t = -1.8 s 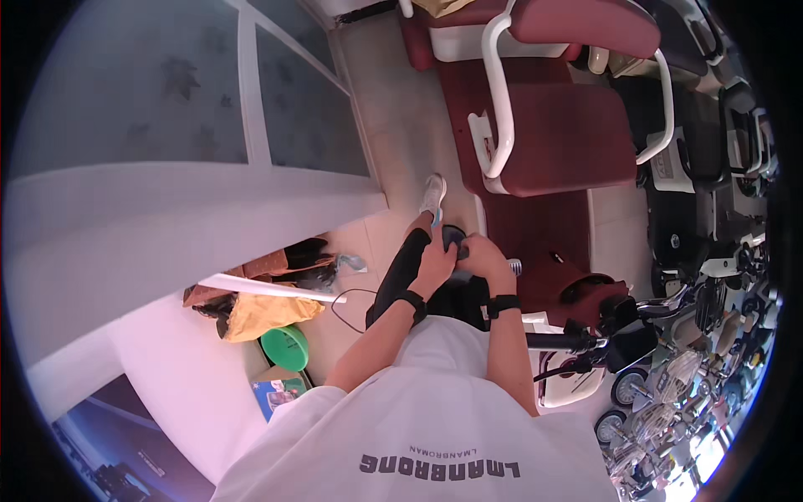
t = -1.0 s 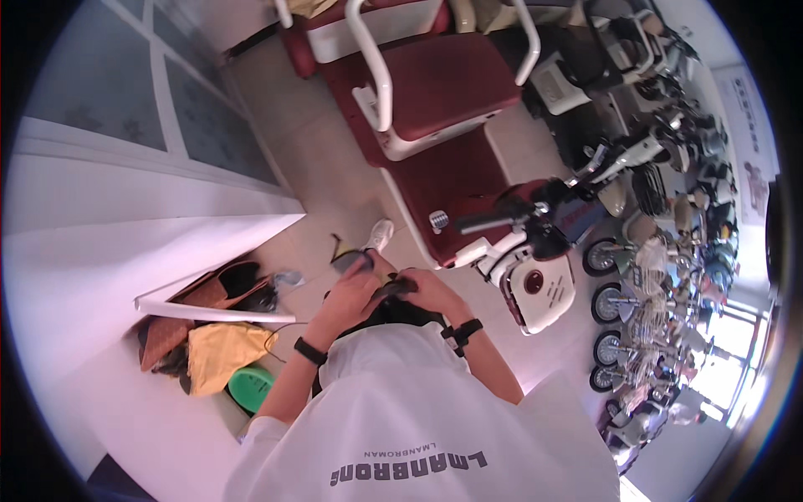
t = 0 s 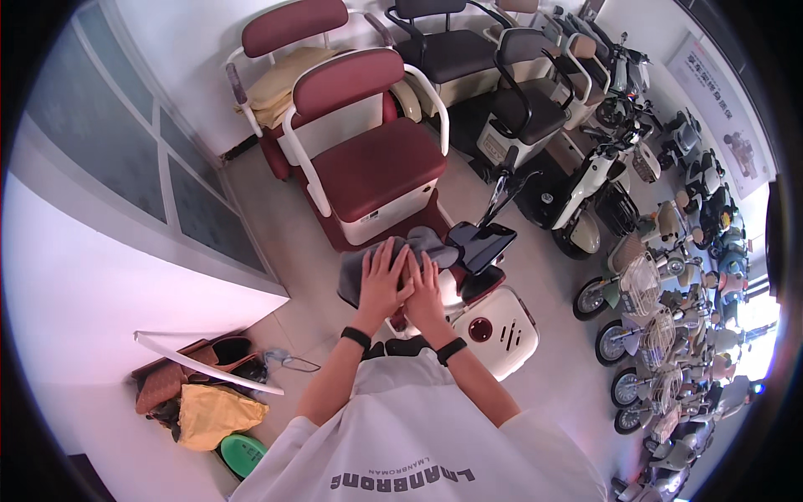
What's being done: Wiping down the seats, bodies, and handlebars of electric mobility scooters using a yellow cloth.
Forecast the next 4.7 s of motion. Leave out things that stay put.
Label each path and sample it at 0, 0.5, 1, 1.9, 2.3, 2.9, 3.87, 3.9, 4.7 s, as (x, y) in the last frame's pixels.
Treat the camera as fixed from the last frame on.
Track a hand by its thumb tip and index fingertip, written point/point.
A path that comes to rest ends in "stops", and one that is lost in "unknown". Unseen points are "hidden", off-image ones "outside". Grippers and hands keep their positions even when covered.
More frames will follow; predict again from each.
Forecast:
yellow and gray cloth: (394, 262) (387, 259) (387, 262) (494, 416) (519, 379) (476, 340) (488, 345) (488, 351) (562, 280)
left hand: (413, 279)/(405, 247) (393, 293)/(390, 277) (379, 295)/(369, 289) (481, 432)/(479, 418) (493, 390)/(490, 382) (500, 348)/(495, 330) (515, 342)/(509, 328) (517, 348)/(510, 334) (565, 288)/(563, 280)
right hand: (403, 287)/(405, 258) (414, 286)/(405, 268) (415, 296)/(405, 271) (506, 411)/(504, 402) (531, 376)/(531, 366) (504, 354)/(498, 336) (518, 344)/(513, 338) (519, 350)/(514, 344) (565, 275)/(562, 273)

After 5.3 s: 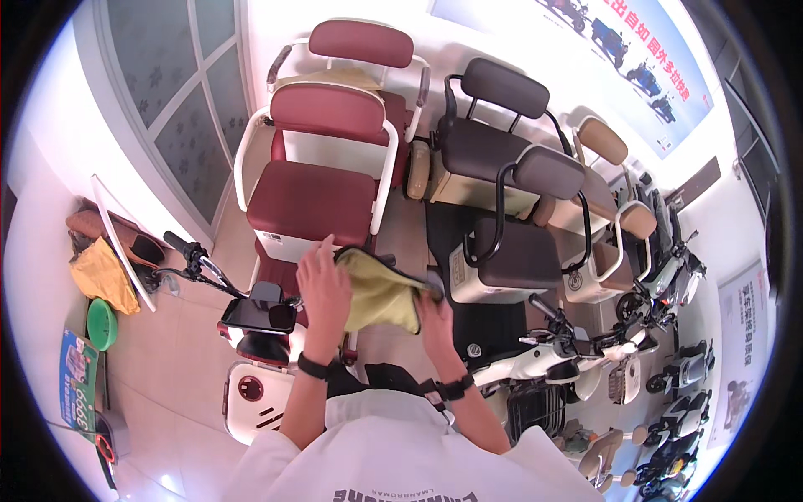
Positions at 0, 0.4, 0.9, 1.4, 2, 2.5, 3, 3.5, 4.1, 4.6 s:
yellow and gray cloth: (381, 292) (373, 272) (377, 280) (365, 276) (352, 273) (343, 278) (341, 276) (361, 278) (352, 284) (353, 285)
left hand: (342, 271)/(335, 253) (373, 295)/(374, 270) (363, 279)/(369, 262) (329, 283)/(319, 254) (355, 292)/(360, 258) (361, 281)/(360, 260) (362, 278)/(360, 257) (384, 311)/(384, 299) (386, 301)/(388, 294) (390, 311)/(391, 308)
right hand: (414, 304)/(411, 292) (372, 309)/(373, 289) (368, 308)/(368, 290) (345, 306)/(347, 285) (364, 309)/(364, 285) (367, 283)/(367, 257) (370, 290)/(368, 254) (403, 273)/(403, 278) (378, 244)/(377, 249) (380, 254)/(379, 256)

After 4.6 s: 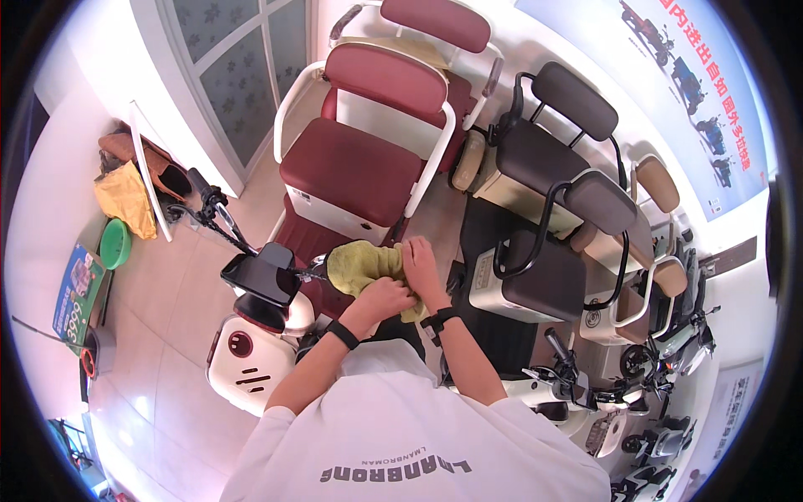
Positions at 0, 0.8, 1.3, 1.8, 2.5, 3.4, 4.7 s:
yellow and gray cloth: (371, 269) (393, 297) (421, 315) (385, 271) (385, 274) (546, 225) (546, 206)
left hand: (402, 305)/(404, 302) (400, 291)/(401, 268) (408, 311)/(402, 304) (379, 281)/(359, 250) (402, 276)/(406, 253) (542, 203)/(545, 196) (543, 217)/(547, 197)
right hand: (407, 244)/(406, 246) (406, 316)/(411, 301) (444, 318)/(449, 310) (403, 270)/(414, 250) (409, 278)/(403, 263) (559, 228)/(566, 225) (528, 222)/(533, 224)

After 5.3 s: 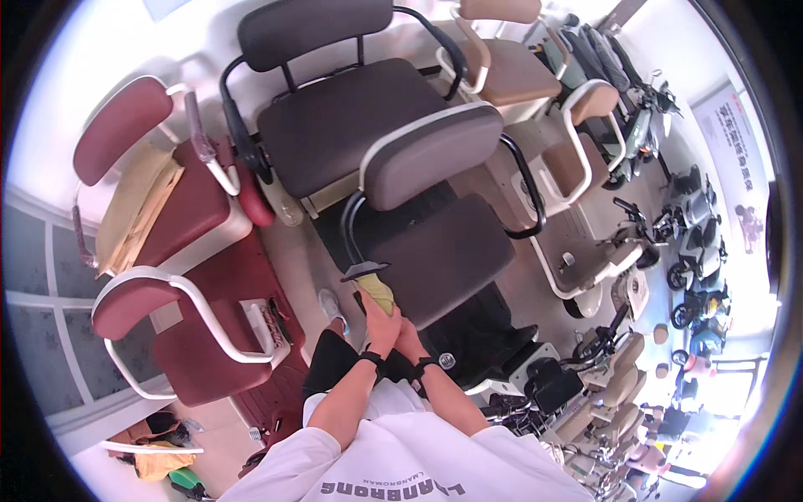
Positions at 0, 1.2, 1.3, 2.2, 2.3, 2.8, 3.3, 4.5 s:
yellow and gray cloth: (373, 286) (375, 246) (373, 252) (253, 189) (239, 167) (241, 128) (242, 92) (245, 104)
left hand: (393, 305)/(357, 286) (380, 227)/(369, 195) (371, 225)/(368, 205) (222, 196)/(215, 194) (211, 161)/(203, 159) (258, 136)/(233, 124) (246, 103)/(233, 83) (245, 105)/(241, 105)
right hand: (380, 328)/(384, 314) (374, 262)/(402, 225) (373, 256)/(402, 224) (300, 189)/(303, 187) (287, 150)/(288, 144) (247, 175)/(253, 151) (239, 131)/(249, 119) (235, 133)/(256, 117)

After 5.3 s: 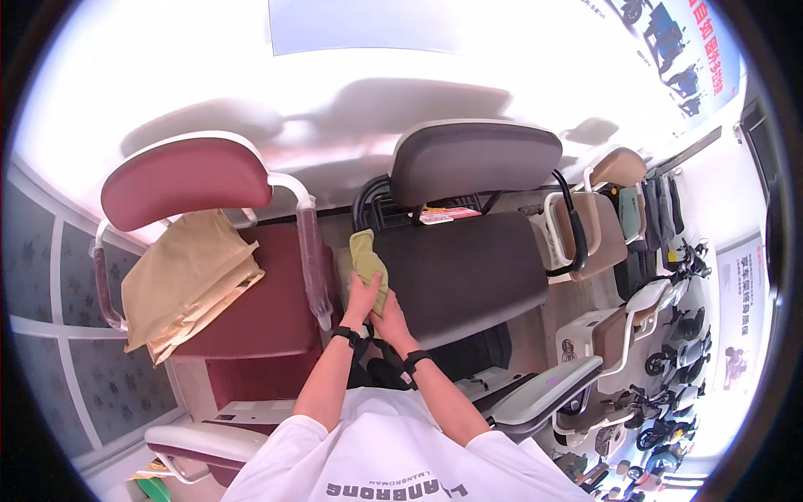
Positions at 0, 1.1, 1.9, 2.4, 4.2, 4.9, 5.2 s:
yellow and gray cloth: (368, 266) (393, 393) (377, 298) (367, 277) (365, 248) (371, 343) (398, 387)
left hand: (378, 274)/(366, 270) (381, 398)/(391, 393) (394, 312)/(372, 303) (383, 290)/(360, 280) (375, 246)/(360, 241) (370, 340)/(351, 322) (391, 378)/(392, 367)
right hand: (365, 313)/(384, 288) (410, 396)/(412, 389) (374, 331)/(382, 316) (363, 308)/(373, 291) (357, 269)/(374, 263) (373, 374)/(380, 349) (396, 392)/(402, 352)

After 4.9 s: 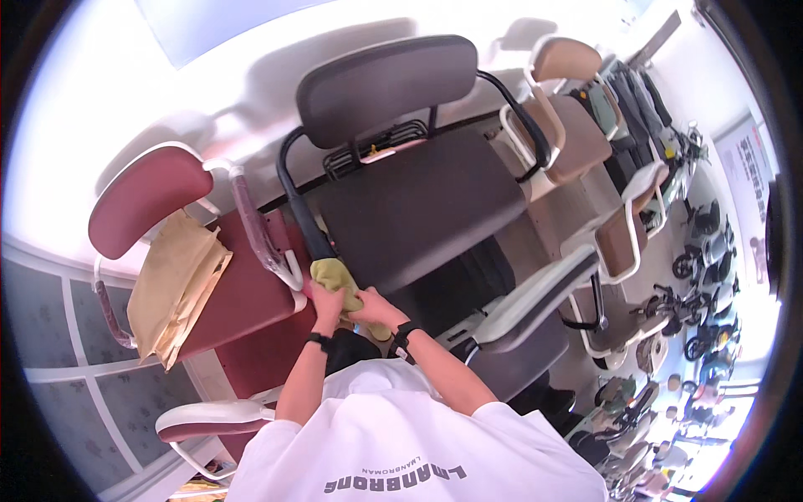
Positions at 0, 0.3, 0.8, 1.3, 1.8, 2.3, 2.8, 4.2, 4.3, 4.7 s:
yellow and gray cloth: (341, 289) (362, 322) (408, 346) (440, 399) (475, 388) (459, 344) (446, 364) (461, 412) stops
left hand: (340, 286)/(320, 274) (351, 312)/(354, 303) (402, 356)/(415, 338) (413, 414)/(410, 404) (480, 375)/(474, 350) (471, 346)/(470, 332) (463, 367)/(449, 358) (472, 434)/(466, 419) (473, 434)/(471, 419) (459, 428)/(450, 412)
right hand: (346, 319)/(353, 295) (356, 325)/(362, 286) (409, 359)/(421, 342) (458, 422)/(464, 414) (499, 401)/(529, 377) (442, 382)/(444, 370) (445, 396)/(449, 387) (458, 422)/(453, 415) (460, 420)/(456, 412) (462, 436)/(462, 416)

